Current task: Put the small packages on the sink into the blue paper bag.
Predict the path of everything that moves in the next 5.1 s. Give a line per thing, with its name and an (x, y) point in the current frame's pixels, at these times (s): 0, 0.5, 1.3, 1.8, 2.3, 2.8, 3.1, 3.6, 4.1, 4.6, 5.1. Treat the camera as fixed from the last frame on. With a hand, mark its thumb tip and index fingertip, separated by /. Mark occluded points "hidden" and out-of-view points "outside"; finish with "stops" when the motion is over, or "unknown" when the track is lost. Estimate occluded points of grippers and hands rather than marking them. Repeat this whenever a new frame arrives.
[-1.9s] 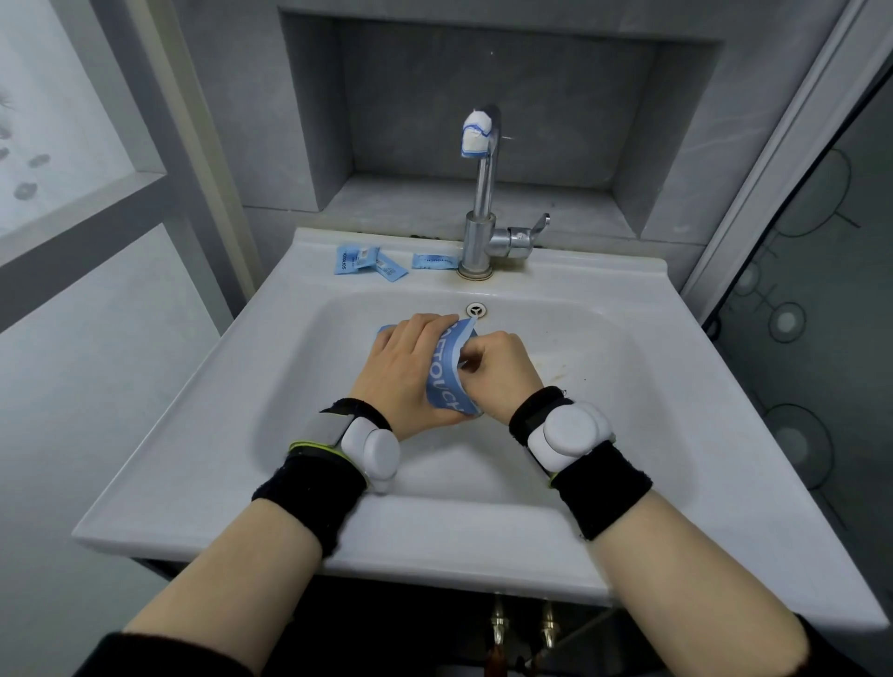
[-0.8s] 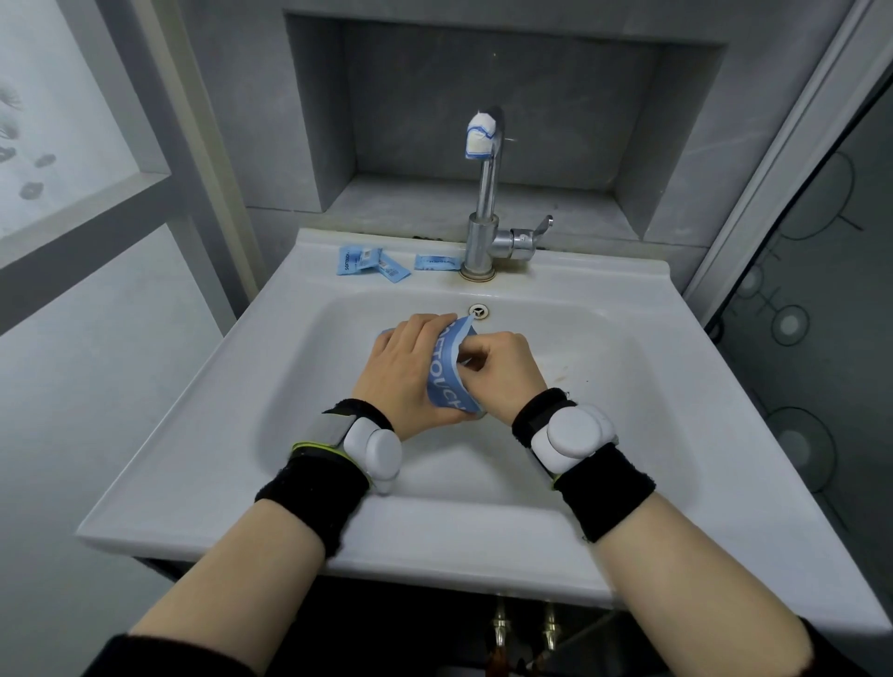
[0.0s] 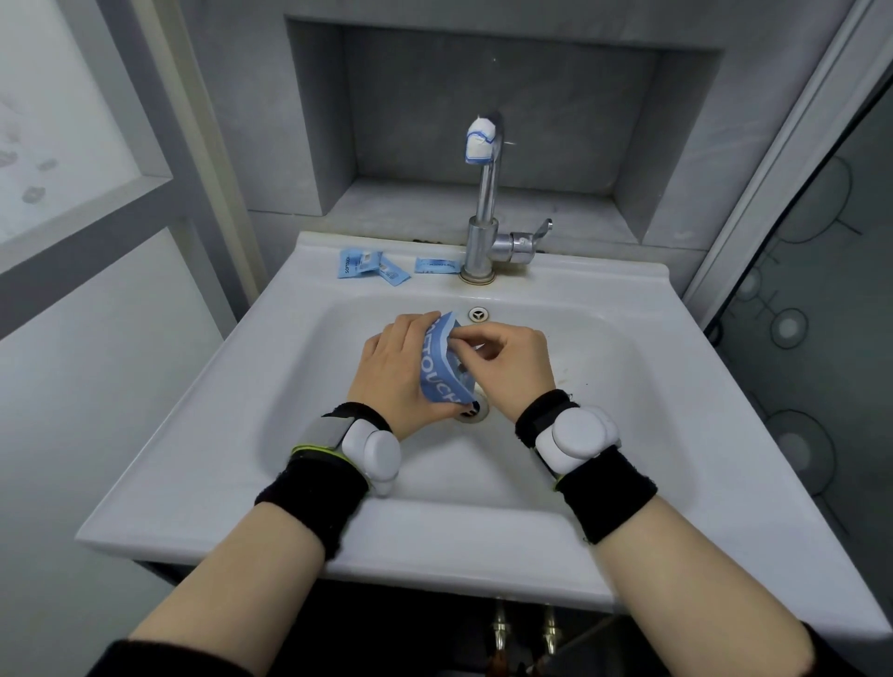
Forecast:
blue paper bag with white lettering: (440, 363) (416, 347) (382, 329) (377, 327) (380, 327) (382, 326) (380, 329) (407, 345) (432, 366) stops
long light blue sachet: (438, 265) (438, 265) (438, 265) (438, 265) (429, 265) (428, 280) (445, 289) (535, 309) (505, 344) (496, 332) (486, 330)
left hand: (473, 398)/(441, 313) (459, 368)/(396, 300) (428, 336)/(345, 288) (422, 332)/(342, 288) (425, 330)/(346, 286) (427, 331)/(349, 287) (428, 334)/(350, 287) (450, 360)/(384, 298) (466, 398)/(425, 318) stops
right hand: (457, 343)/(448, 337) (477, 326)/(471, 321) (464, 320)/(459, 311) (441, 289)/(439, 272) (416, 303)/(435, 251) (431, 294)/(439, 267) (452, 281)/(455, 283) (545, 294)/(534, 301) (500, 337)/(511, 330) (506, 336)/(504, 326) (492, 329)/(494, 317)

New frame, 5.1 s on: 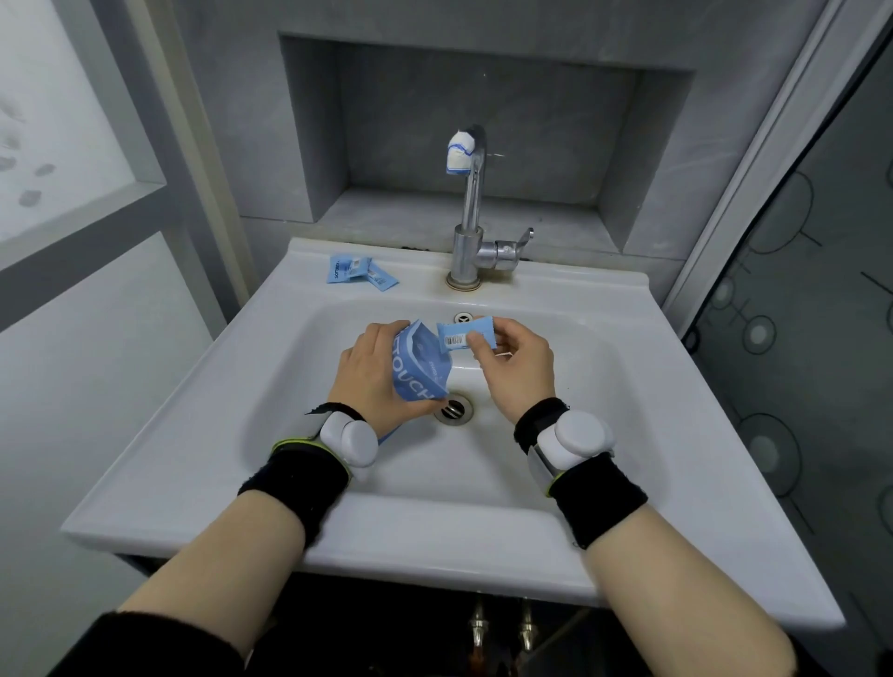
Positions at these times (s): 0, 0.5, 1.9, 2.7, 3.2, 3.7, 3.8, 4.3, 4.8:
long light blue sachet: (467, 334) (467, 337) (444, 353) (434, 362) hidden hidden hidden hidden hidden
left hand: (448, 402)/(409, 323) (448, 402)/(413, 324) (454, 403)/(425, 323) (453, 397)/(420, 320) (458, 407)/(430, 322) (463, 414)/(438, 324) stops
right hand: (473, 333)/(476, 322) (475, 329)/(473, 321) (447, 356)/(451, 347) (438, 363)/(442, 355) (435, 378)/(429, 370) (434, 377)/(433, 372) (434, 379)/(431, 375) (430, 375)/(429, 371) (430, 384)/(428, 377)

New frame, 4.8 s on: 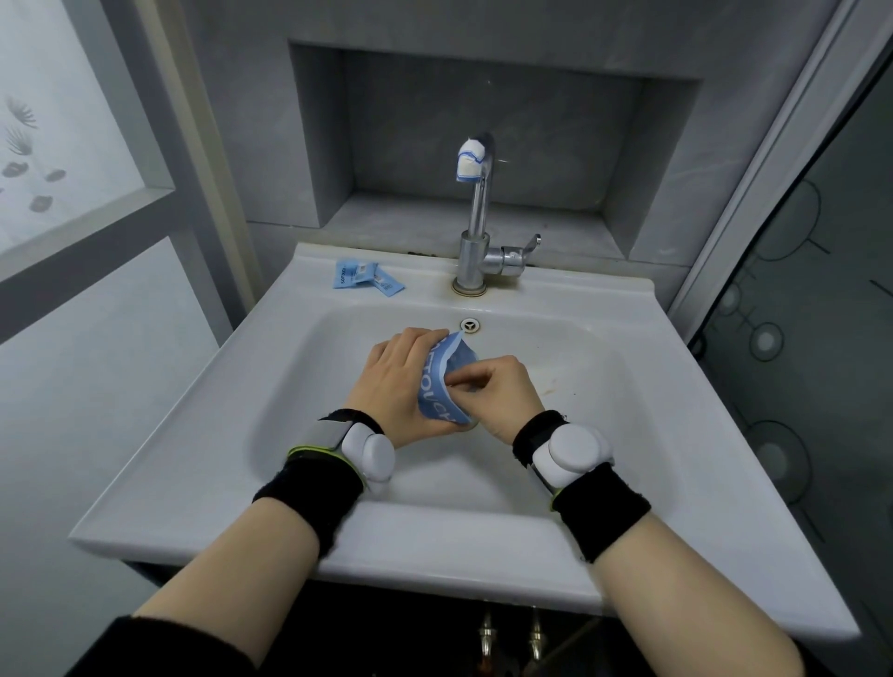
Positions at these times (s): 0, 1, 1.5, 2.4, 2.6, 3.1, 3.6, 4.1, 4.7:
blue paper bag with white lettering: (437, 382) (433, 376) (405, 365) (364, 344) (363, 343) (352, 341) (348, 339) (351, 341) (368, 346)
long light blue sachet: (386, 282) (386, 282) (386, 282) (386, 282) (386, 282) (386, 282) (385, 281) (410, 287) (440, 297)
left hand: (472, 423)/(448, 332) (463, 412)/(433, 327) (448, 376)/(386, 315) (412, 338)/(333, 296) (410, 336)/(331, 297) (397, 329)/(313, 298) (394, 329)/(310, 299) (399, 329)/(317, 297) (411, 342)/(336, 299)
right hand: (438, 390)/(436, 383) (467, 339)/(465, 347) (487, 336)/(481, 343) (454, 324)/(449, 338) (434, 309)/(432, 321) (400, 301)/(399, 278) (397, 308)/(390, 288) (418, 291)/(418, 284) (459, 295)/(460, 295)

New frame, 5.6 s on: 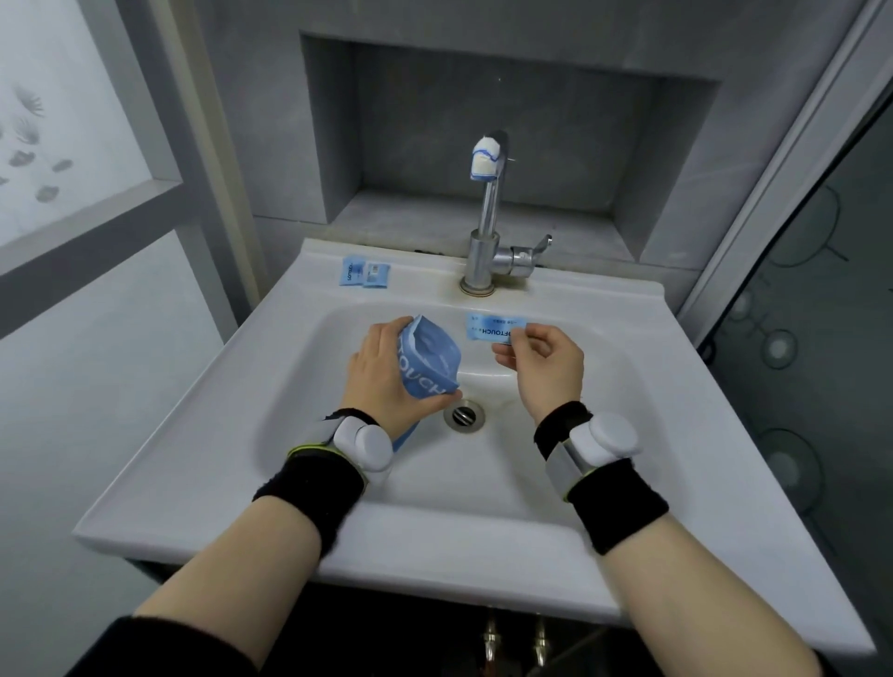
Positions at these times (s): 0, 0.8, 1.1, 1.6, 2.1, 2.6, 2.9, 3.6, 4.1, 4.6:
long light blue sachet: (497, 328) (478, 346) (474, 351) (468, 358) (462, 357) (456, 362) (456, 362) hidden hidden hidden
left hand: (462, 392)/(411, 318) (465, 406)/(428, 325) (466, 406)/(429, 325) (466, 410)/(435, 327) stops
right hand: (518, 330)/(518, 330) (495, 339)/(496, 338) (490, 345)/(490, 341) (486, 350)/(478, 329) (475, 356)/(467, 343) (458, 363)/(457, 350) (455, 365)/(451, 350) (447, 370)/(441, 356) (449, 375)/(444, 358) (452, 378)/(441, 364)

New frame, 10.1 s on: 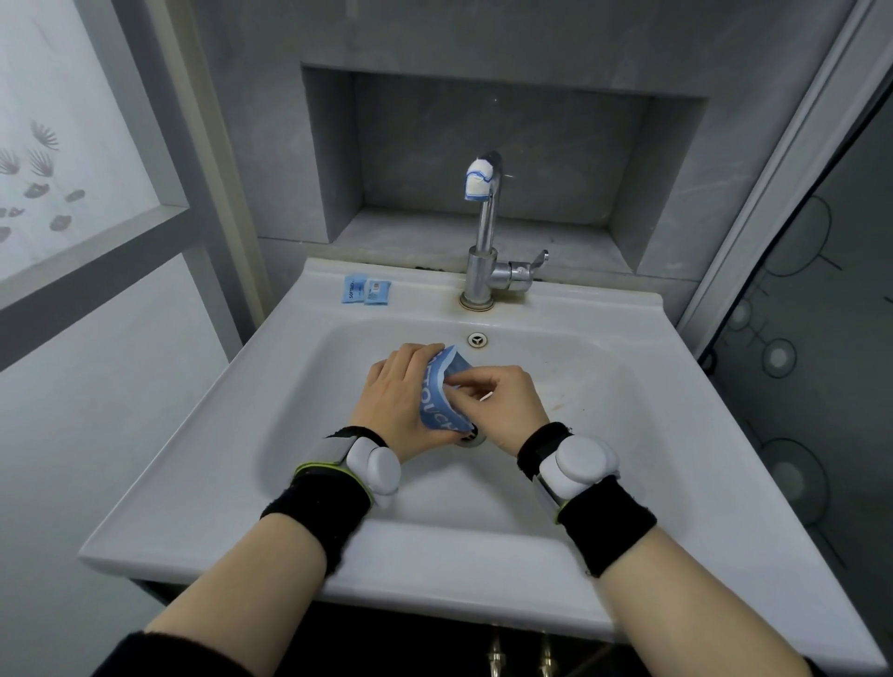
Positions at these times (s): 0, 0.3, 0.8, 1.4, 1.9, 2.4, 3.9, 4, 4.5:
blue paper bag with white lettering: (440, 394) (435, 383) (393, 373) (383, 368) (370, 363) (359, 361) (360, 360) (359, 361) (381, 366)
small light blue sachet: (377, 292) (377, 292) (377, 292) (377, 292) (377, 292) (377, 292) (390, 301) (395, 303) (441, 324)
left hand: (471, 427)/(444, 346) (463, 416)/(428, 340) (435, 372)/(367, 328) (427, 361)/(354, 323) (414, 348)/(337, 323) (402, 343)/(326, 327) (400, 341)/(327, 328) (401, 341)/(326, 329) (425, 357)/(361, 329)
right hand: (445, 390)/(440, 383) (469, 356)/(465, 360) (479, 355)/(473, 360) (464, 364)/(460, 363) (441, 341)/(442, 341) (413, 327)/(413, 308) (391, 307)/(397, 307) (397, 305)/(402, 306) (454, 317)/(455, 327)

